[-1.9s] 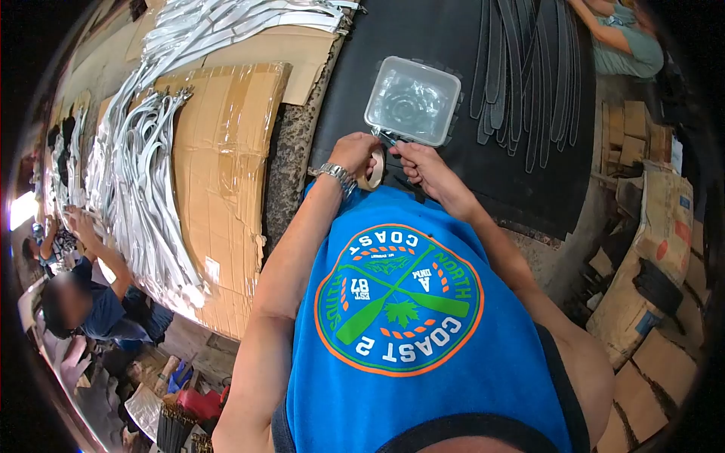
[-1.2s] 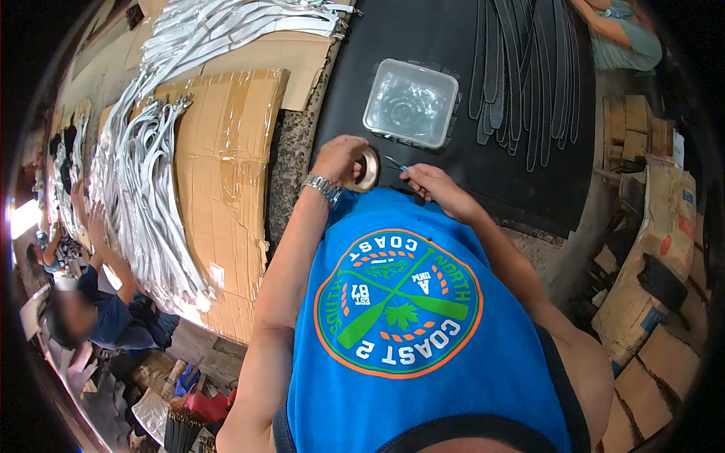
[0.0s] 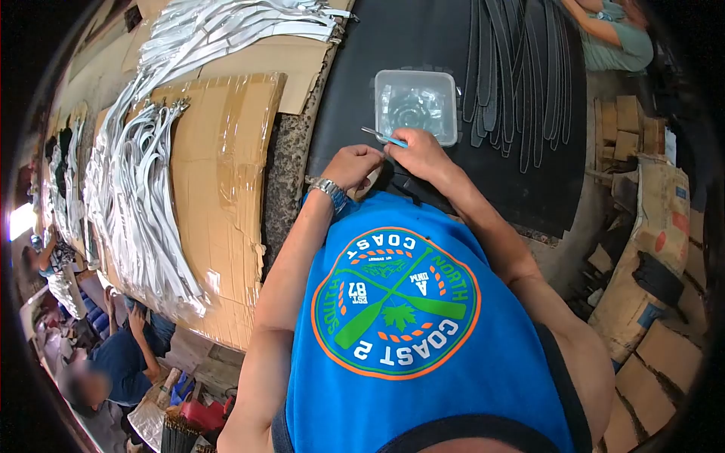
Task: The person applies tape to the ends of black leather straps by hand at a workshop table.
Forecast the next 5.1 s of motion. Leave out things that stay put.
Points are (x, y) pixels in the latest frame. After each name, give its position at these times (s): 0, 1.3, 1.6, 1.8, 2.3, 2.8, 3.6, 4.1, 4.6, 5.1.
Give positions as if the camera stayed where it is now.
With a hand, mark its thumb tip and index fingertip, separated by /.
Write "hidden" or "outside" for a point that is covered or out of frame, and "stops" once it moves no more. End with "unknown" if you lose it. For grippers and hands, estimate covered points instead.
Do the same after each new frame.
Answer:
blue-handled thread snips: (385, 138) (398, 118) (406, 168) (399, 164) (389, 157) (392, 167) (475, 138) (397, 147) (413, 135) (437, 127)
clear square plastic container: (416, 108) (416, 108) (416, 108) (416, 108) (416, 108) (416, 108) (430, 112) stops
left hand: (381, 157)/(380, 163) (379, 145)/(379, 150) (377, 145)/(378, 150) (376, 145)/(377, 150) (375, 146)/(374, 150) (370, 147)/(372, 154) (382, 145)/(384, 151) (386, 156)/(391, 159) (391, 155)/(393, 157) (390, 146)/(390, 152)
right hand: (388, 148)/(390, 145) (392, 130)/(405, 117) (411, 170)/(407, 176) (404, 166)/(399, 174) (391, 159)/(386, 169) (398, 170)/(394, 180) (469, 144)/(469, 139) (390, 155)/(400, 148) (406, 146)/(410, 145) (427, 138)/(435, 133)

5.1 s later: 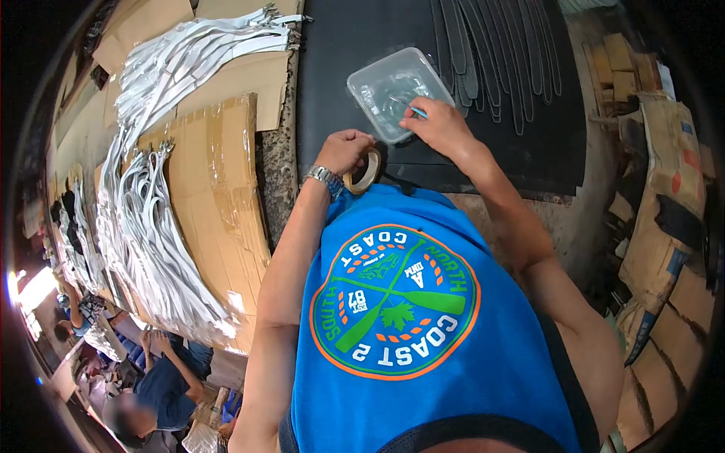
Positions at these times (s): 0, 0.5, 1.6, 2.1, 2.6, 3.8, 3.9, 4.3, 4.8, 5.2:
roll of clear tape: (362, 170) (364, 170) (362, 169) (360, 170) (354, 171) (353, 159) stops
blue-handled thread snips: (412, 109) (381, 116) (393, 157) (389, 156) (383, 127) (367, 106) (373, 102) (402, 162) (385, 150) (381, 151)
left hand: (370, 138)/(373, 144) (370, 138)/(372, 144) (371, 140)/(370, 146) (371, 141)/(369, 148) (355, 139)/(366, 146) (364, 128)/(362, 135) stops
right hand: (403, 122)/(412, 115) (382, 131)/(391, 111) (390, 155)/(387, 165) (386, 155)/(384, 167) (377, 142)/(380, 133) (370, 119)/(379, 109) (373, 116)/(384, 103) (400, 167)/(396, 166) (385, 149)/(376, 156) (381, 145)/(373, 156)

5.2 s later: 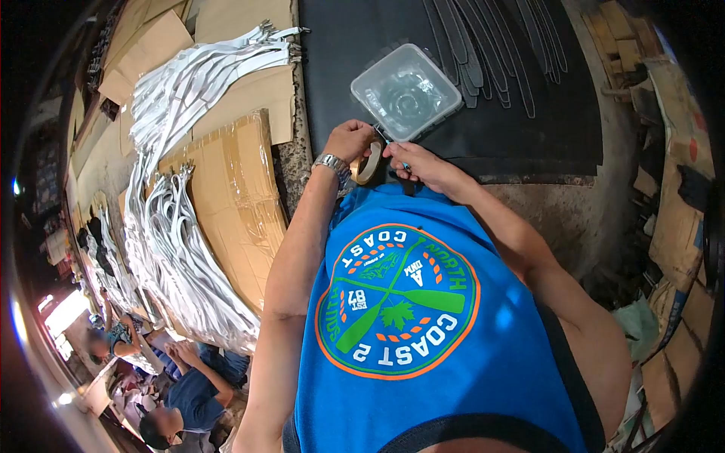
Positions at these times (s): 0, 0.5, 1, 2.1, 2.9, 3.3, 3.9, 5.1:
roll of clear tape: (367, 161) (366, 163) (355, 168) (358, 173) (346, 180) (336, 176) (324, 179) (342, 185)
blue-handled thread snips: (392, 151) (393, 150) (412, 160) (365, 139) (368, 118) (368, 108) (360, 97) (376, 74)
left hand: (372, 130)/(372, 134) (370, 134)/(369, 140) (350, 151)/(359, 144) (359, 178)/(348, 149) (355, 181)/(350, 153) (333, 182)/(321, 159) (330, 168)/(319, 153) (341, 159)/(350, 148)
right hand: (391, 145)/(386, 157) (392, 144)/(388, 158) (401, 168)/(401, 159) (361, 151)/(366, 146) (360, 135)/(364, 139) (359, 129)/(364, 131) (347, 122)/(354, 127) (368, 99)/(367, 111)

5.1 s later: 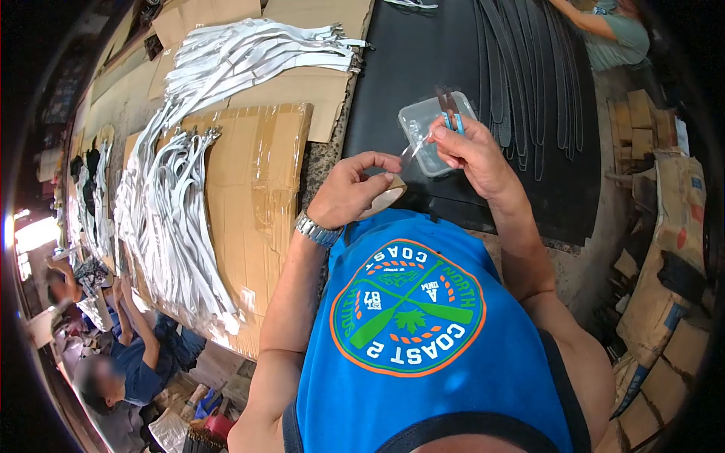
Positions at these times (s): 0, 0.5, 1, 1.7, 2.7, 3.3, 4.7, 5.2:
roll of clear tape: (383, 195) (378, 193) (368, 198) (369, 195) (357, 176) (377, 188) (387, 196) (376, 195)
blue-handled thread snips: (451, 112) (444, 133) (404, 162) (384, 180) (392, 182) (421, 136) (426, 148) (433, 128)
left hand: (391, 172)/(399, 165) (385, 175)/(386, 173) (373, 178)/(377, 175) (377, 199)/(365, 184) (371, 190)/(354, 152) (380, 186)/(375, 177) (389, 203)/(379, 159) (376, 202)/(359, 161)
right hand: (439, 129)/(431, 138) (430, 136)/(428, 130) (392, 177)/(394, 165) (374, 186)/(388, 186) (385, 189)/(383, 182) (406, 150)/(408, 153) (410, 161)/(410, 165) (419, 141)/(413, 149)

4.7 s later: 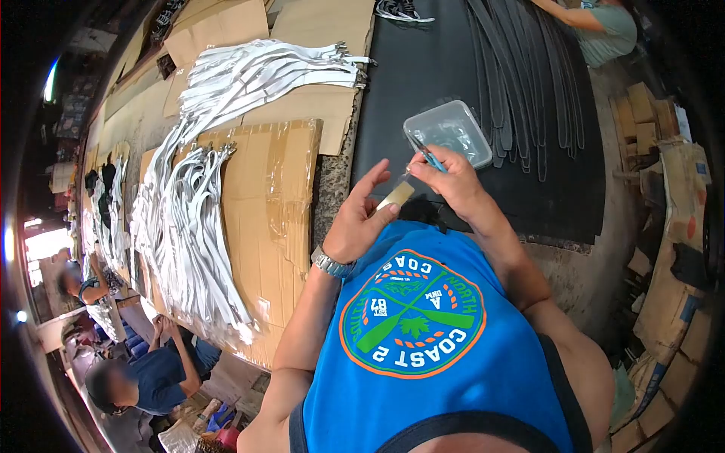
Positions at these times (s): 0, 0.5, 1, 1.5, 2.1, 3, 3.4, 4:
roll of clear tape: (393, 202) (383, 202) (379, 193) (376, 190) (362, 224) (295, 198) (313, 223) (333, 230)
blue-handled thread snips: (427, 154) (431, 134) (490, 135) (481, 204) (491, 249) (418, 208) (332, 193) (356, 200)
left hand: (395, 208)/(384, 167) (383, 208)/(366, 171) (387, 210)/(369, 165) (379, 200)/(374, 176) (363, 227)/(354, 207) (302, 215)/(297, 197) (303, 226)/(317, 218) (320, 249)/(334, 225)
right hand: (412, 167)/(412, 171) (418, 146)/(414, 155) (470, 142)/(471, 151) (469, 207)/(468, 205) (486, 251)/(490, 255) (410, 213)/(406, 202) (330, 201)/(306, 187) (356, 209)/(334, 194)

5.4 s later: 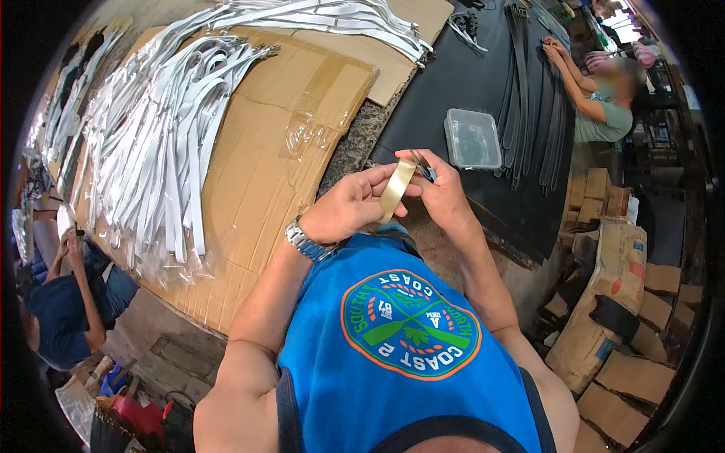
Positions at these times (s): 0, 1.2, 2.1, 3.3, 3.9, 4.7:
roll of clear tape: (395, 190) (394, 197) (396, 206) (394, 186) (393, 186) (384, 191)
blue-handled thread snips: (425, 168) (426, 191) (412, 198) (411, 220) (417, 226) (407, 218)
left hand: (384, 212)/(410, 172) (381, 206)/(396, 202) (375, 219)/(390, 210) (400, 224)/(409, 190) (399, 227)/(408, 191) (396, 229)/(407, 199)
right hand: (410, 176)/(402, 157) (417, 194)/(412, 171) (412, 202)/(415, 181) (415, 211)/(414, 201) (415, 223)/(415, 212) (416, 221)/(417, 211)

